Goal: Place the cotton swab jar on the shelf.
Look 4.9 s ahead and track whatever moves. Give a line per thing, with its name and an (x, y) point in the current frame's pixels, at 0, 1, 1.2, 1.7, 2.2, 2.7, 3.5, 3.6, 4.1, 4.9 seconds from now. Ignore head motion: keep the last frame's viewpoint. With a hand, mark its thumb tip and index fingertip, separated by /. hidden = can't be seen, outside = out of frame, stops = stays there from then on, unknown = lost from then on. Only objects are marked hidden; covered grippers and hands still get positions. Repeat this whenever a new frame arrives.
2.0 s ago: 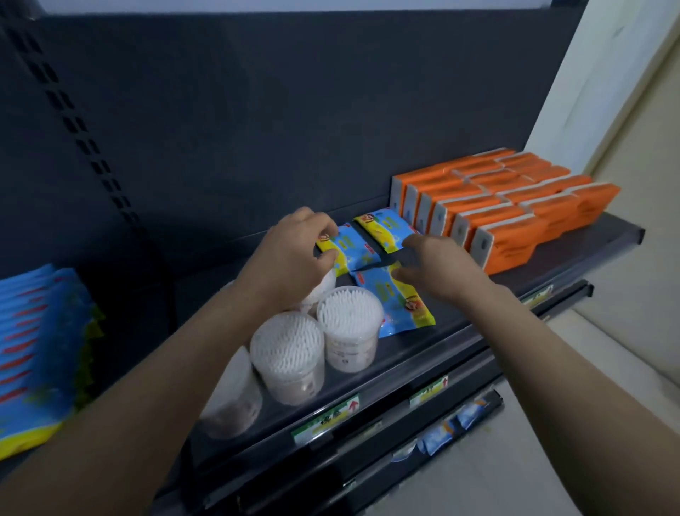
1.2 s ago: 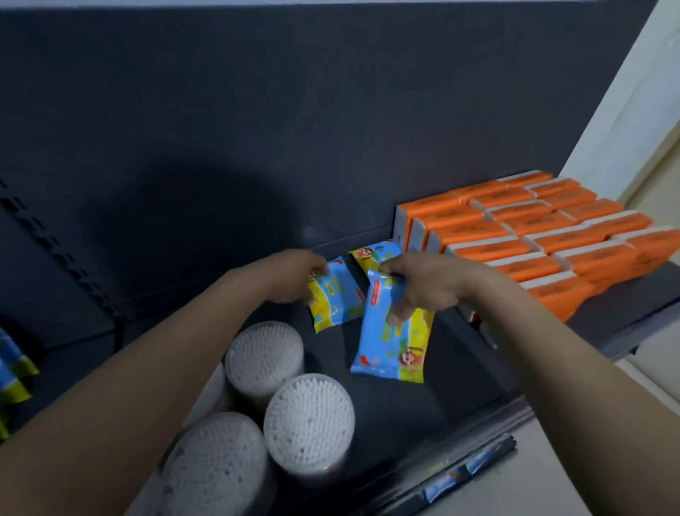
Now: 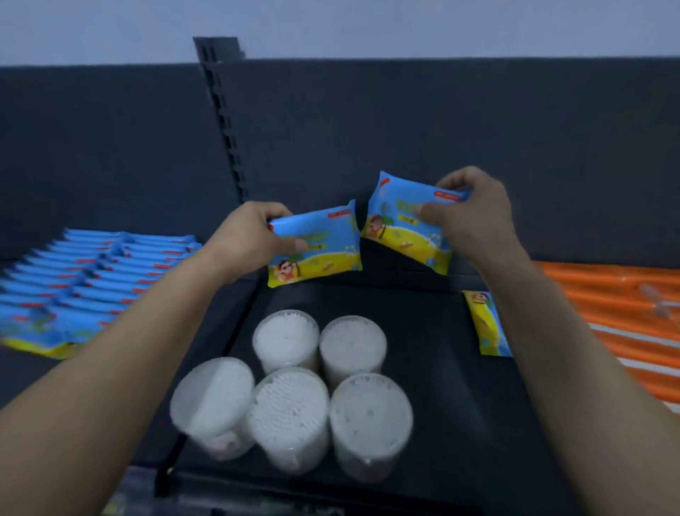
blue and yellow wipes pack: (316, 245) outside (1, 339) (35, 335) (52, 336) (40, 334) (48, 339) stops
blue and yellow wipes pack: (412, 221) (38, 315) (56, 333) (85, 345) (96, 345) (63, 350) hidden hidden hidden hidden
left hand: (311, 249)/(297, 241) outside outside outside (8, 337)/outside outside outside outside outside outside
right hand: (414, 207)/(437, 192) (40, 309)/(48, 289) (55, 326)/(55, 306) (92, 338)/(97, 319) (100, 332)/(115, 304) (35, 297)/(61, 283) outside outside outside outside

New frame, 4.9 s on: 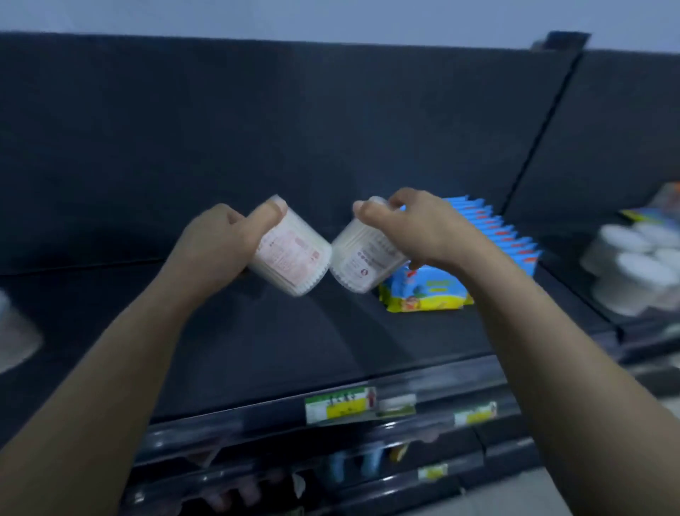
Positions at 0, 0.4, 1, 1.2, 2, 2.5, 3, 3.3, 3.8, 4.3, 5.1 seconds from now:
clear cotton swab jar: (289, 248) (536, 251) outside outside (582, 198) (566, 215) (572, 219) stops
clear cotton swab jar: (368, 250) (612, 263) outside outside (647, 187) (604, 211) (598, 216) (602, 217) stops
left hand: (286, 201)/(263, 245) (572, 208)/(517, 215) outside/(679, 196) outside/(664, 176) (613, 174)/(563, 175) (599, 209)/(553, 193) (606, 217)/(561, 200) (595, 215)/(561, 201) (632, 212)/(612, 205) (677, 277)/(623, 244) outside/(679, 206)
right hand: (355, 203)/(381, 218) (626, 227)/(649, 214) outside outside (654, 168)/(648, 157) (604, 200)/(590, 189) (598, 210)/(584, 200) (605, 204)/(596, 201) (649, 211)/(652, 212) outside/(666, 233) outside

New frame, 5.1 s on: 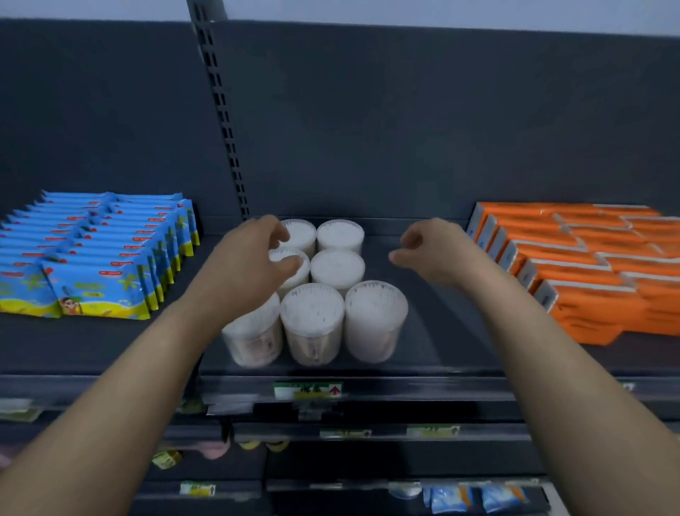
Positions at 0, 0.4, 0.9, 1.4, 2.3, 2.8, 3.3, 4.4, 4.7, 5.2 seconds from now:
blue and yellow wipes pack: (446, 249) (446, 249) (439, 253) (380, 188) (65, 283) outside (6, 298) hidden hidden (44, 307)
left hand: (301, 255)/(289, 235) (395, 243)/(394, 229) (411, 239)/(411, 228) (334, 236)/(335, 226) outside outside outside outside outside outside
right hand: (391, 252)/(409, 258) (450, 257)/(467, 250) (437, 254)/(455, 248) (392, 182)/(395, 176) (55, 272)/(54, 262) outside outside outside outside outside

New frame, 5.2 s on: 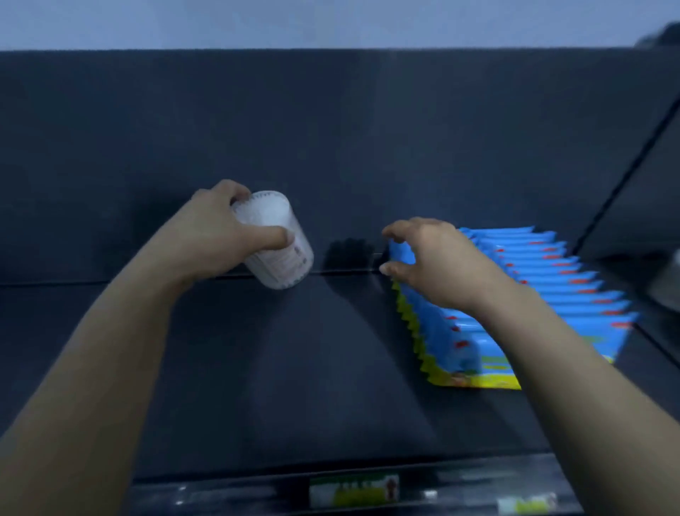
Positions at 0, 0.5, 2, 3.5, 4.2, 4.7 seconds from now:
clear cotton swab jar: (273, 240) outside outside outside stops
left hand: (290, 227)/(257, 190) outside outside outside outside outside
right hand: (378, 263)/(381, 232) outside outside outside outside outside

